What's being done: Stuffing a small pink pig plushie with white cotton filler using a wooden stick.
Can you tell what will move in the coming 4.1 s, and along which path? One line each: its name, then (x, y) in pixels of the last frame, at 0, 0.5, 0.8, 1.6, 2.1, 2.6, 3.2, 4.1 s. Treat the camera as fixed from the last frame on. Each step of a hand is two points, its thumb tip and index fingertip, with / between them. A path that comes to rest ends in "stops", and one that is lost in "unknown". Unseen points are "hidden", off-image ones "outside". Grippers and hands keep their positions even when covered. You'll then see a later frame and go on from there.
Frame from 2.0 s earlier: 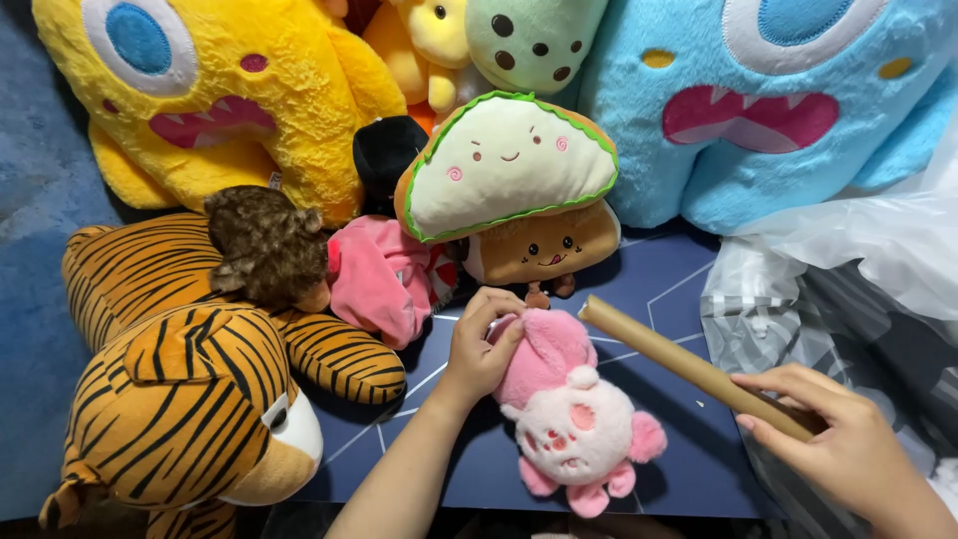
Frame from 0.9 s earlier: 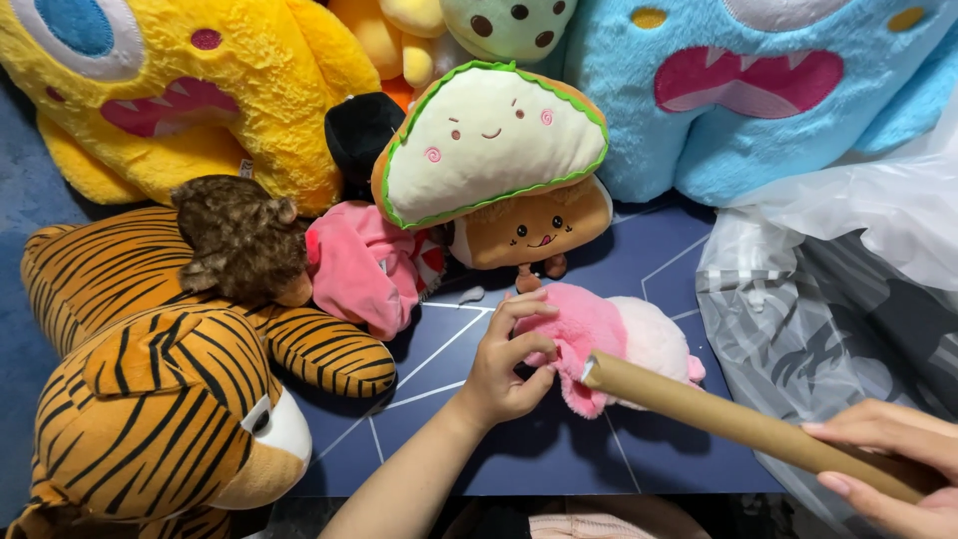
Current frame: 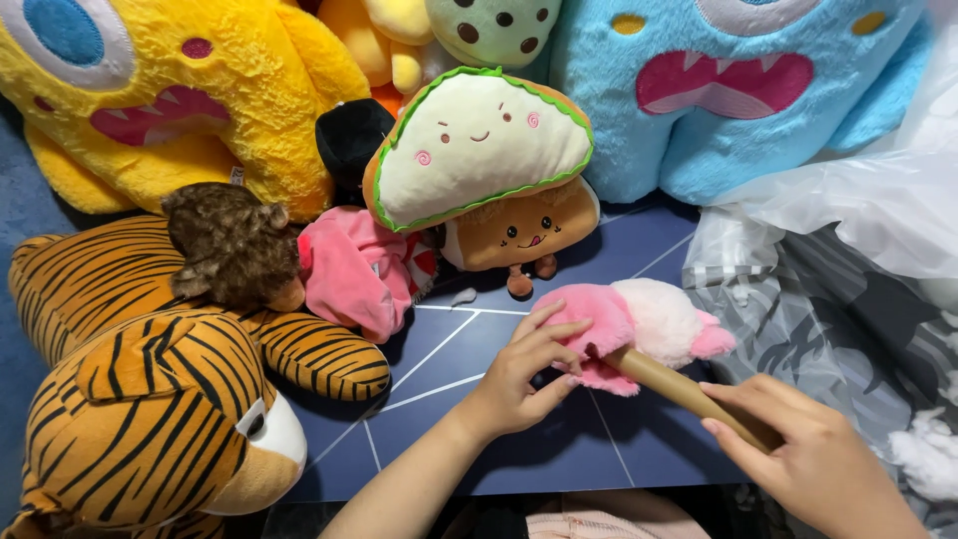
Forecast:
pink pig plushie: (626, 329) (598, 296) (594, 315) (594, 315) (587, 311) (570, 314) (569, 322) (559, 312)
wooden stick: (686, 394) (648, 360) (705, 399) (691, 293) (672, 292) stops
left hand: (575, 375)/(574, 374) (588, 370)/(584, 366) (501, 313)/(509, 309) (479, 290)/(478, 288) (557, 364)/(543, 352) (522, 331)/(522, 307) (518, 341)/(526, 285) (517, 344)/(520, 288)
right hand: (714, 426)/(703, 392) (665, 389)/(670, 359) (756, 442)/(757, 419) (713, 346)/(731, 305) (611, 365)/(615, 296) (604, 364)/(595, 311) (608, 359)/(592, 317) (727, 312)/(724, 295)

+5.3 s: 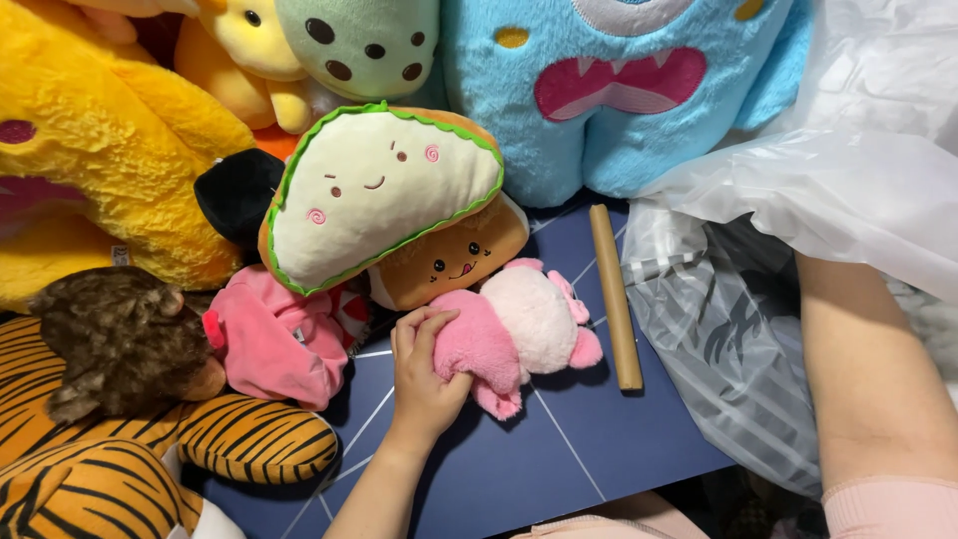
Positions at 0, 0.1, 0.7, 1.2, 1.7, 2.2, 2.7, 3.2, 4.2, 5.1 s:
pink pig plushie: (504, 332) (505, 332) (506, 333) (507, 339) (508, 338) (506, 336) (509, 338) (496, 347) (512, 353) (484, 339)
clump of white cotton filler: hidden hidden hidden hidden hidden hidden (763, 275) (740, 295) (570, 275) (595, 265)
left hand: (460, 368)/(454, 316) (465, 372)/(457, 317) (461, 370)/(456, 317) (465, 375)/(458, 323) (470, 377)/(460, 322) (467, 374)/(458, 322) (468, 374)/(459, 320) (452, 377)/(436, 343) (457, 379)/(443, 391) (434, 364)/(416, 390)
right hand: (810, 141)/(824, 132) (811, 153)/(827, 144) (806, 231)/(824, 218) (813, 242)/(881, 197) (750, 204)/(781, 182) (784, 142)/(828, 109) (799, 196)/(836, 164) (751, 299)/(764, 278) (590, 284)/(579, 247) (601, 276)/(618, 197)

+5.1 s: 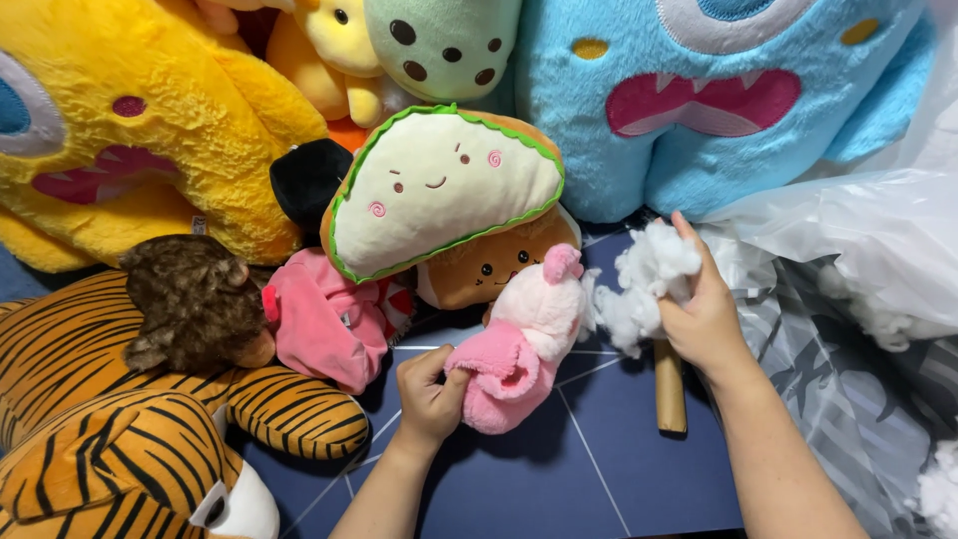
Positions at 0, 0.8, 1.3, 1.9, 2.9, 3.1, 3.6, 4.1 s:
clump of white cotton filler: (644, 284) (623, 300) (600, 323) (602, 322) (611, 282) (611, 284) (613, 297) (606, 280)
right hand: (648, 296)/(677, 216) (627, 292)/(631, 302) (592, 361)/(600, 359) (594, 352)/(610, 373) (614, 319)/(598, 310) (628, 329)/(599, 315) (625, 325)/(598, 312) (601, 319)/(603, 312)

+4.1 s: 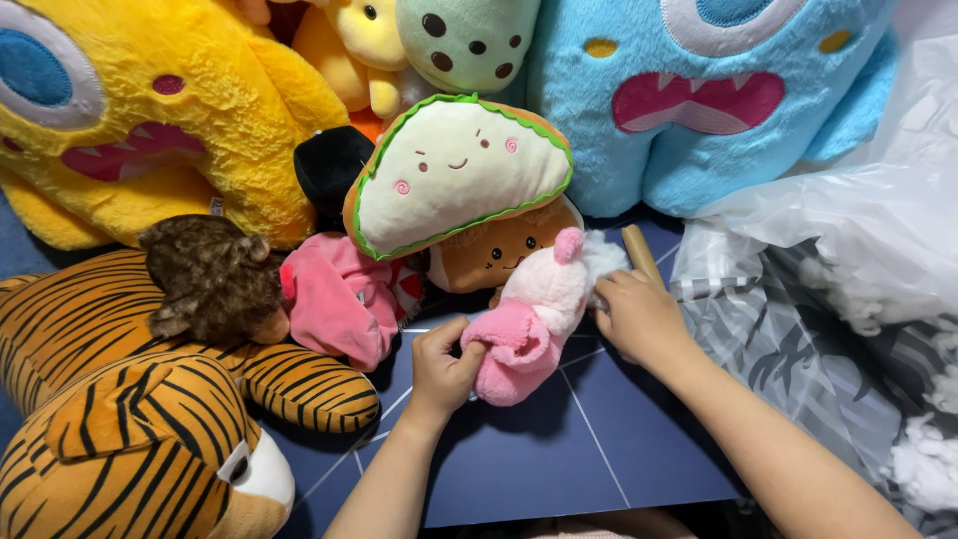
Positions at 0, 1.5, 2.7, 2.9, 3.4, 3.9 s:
pink pig plushie: (525, 320) (524, 320) (510, 358) (512, 372) (515, 375) (512, 381)
clump of white cotton filler: (603, 273) (622, 300) (611, 302) (611, 301) (624, 283) (602, 304)
left hand: (486, 335)/(465, 356) (489, 334)/(467, 356) (452, 340)/(456, 345) (472, 334)/(493, 330) (460, 320)/(453, 306) (585, 330)/(569, 259)
right hand: (598, 309)/(600, 303) (631, 337)/(592, 284) (607, 311)/(609, 291) (600, 337)/(627, 265) (639, 279)/(633, 266) (586, 303)/(586, 288)

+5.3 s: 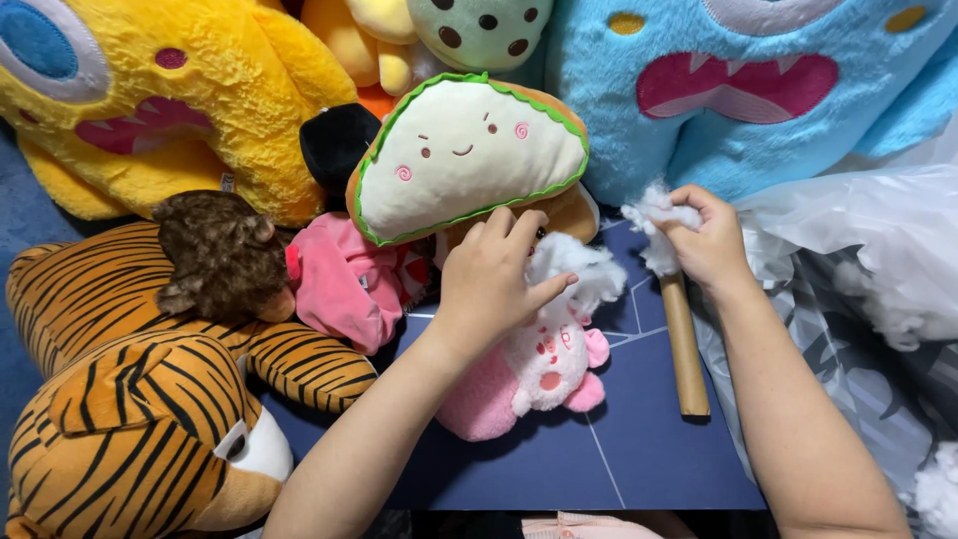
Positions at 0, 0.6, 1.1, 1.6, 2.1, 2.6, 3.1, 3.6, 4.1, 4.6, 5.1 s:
pink pig plushie: (521, 374) (507, 366) (523, 361) (507, 362) (551, 350) (530, 341) (522, 341) stops
clump of white cotton filler: (578, 273) (567, 273) (605, 268) (623, 318) stops
tuft of white cotton filler: (659, 225) (660, 218) (688, 241) (724, 240) (702, 264) (554, 362) (556, 370) (544, 391) (549, 379) (536, 381) (538, 381)
left hand: (563, 283)/(539, 223) (464, 318)/(474, 313) (459, 329)/(475, 300) (467, 326)/(457, 337) (549, 384)/(508, 374) (512, 367)/(506, 371) (508, 374)/(505, 378) (510, 375)/(514, 375) (503, 368)/(510, 368) stops
right hand: (655, 215)/(664, 207) (671, 217)/(661, 194) (693, 239)/(686, 234) (738, 249)/(760, 240) (716, 271)/(749, 264) (554, 399)/(542, 389) (531, 438)/(554, 416) (524, 464)/(523, 399) (570, 408)/(566, 382) (534, 386)/(534, 396) (552, 406)/(547, 391)

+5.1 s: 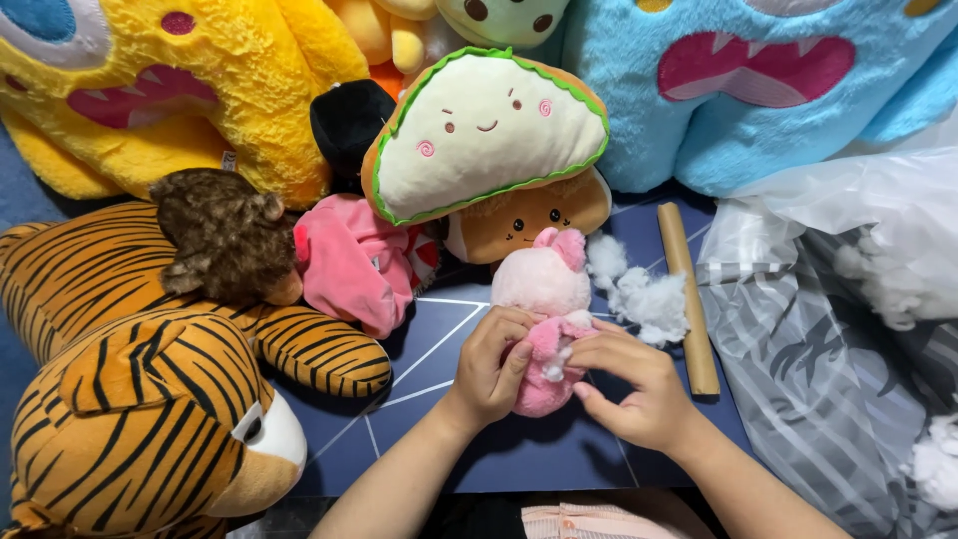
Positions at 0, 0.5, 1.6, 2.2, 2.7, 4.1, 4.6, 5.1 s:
pink pig plushie: (542, 320) (545, 319) (553, 331) (555, 332) (562, 355) (554, 349) (559, 347) (551, 343)
wooden stick: (687, 298) (687, 298) (682, 298) (713, 408) (640, 425) (642, 434) (621, 448) (607, 434)
left hand: (525, 344)/(529, 344) (531, 348)/(534, 349) (510, 345)/(543, 311) (539, 345)/(533, 295) (542, 386)/(539, 334) (508, 380)/(528, 332) (517, 377)/(495, 317) (494, 395)/(481, 411)
right hand: (573, 385)/(567, 371) (537, 421)/(540, 363) (691, 357)/(697, 308) (766, 447)/(738, 397) (666, 447)/(639, 408) (671, 459)/(650, 416) (639, 473)/(624, 429) (641, 465)/(624, 421)

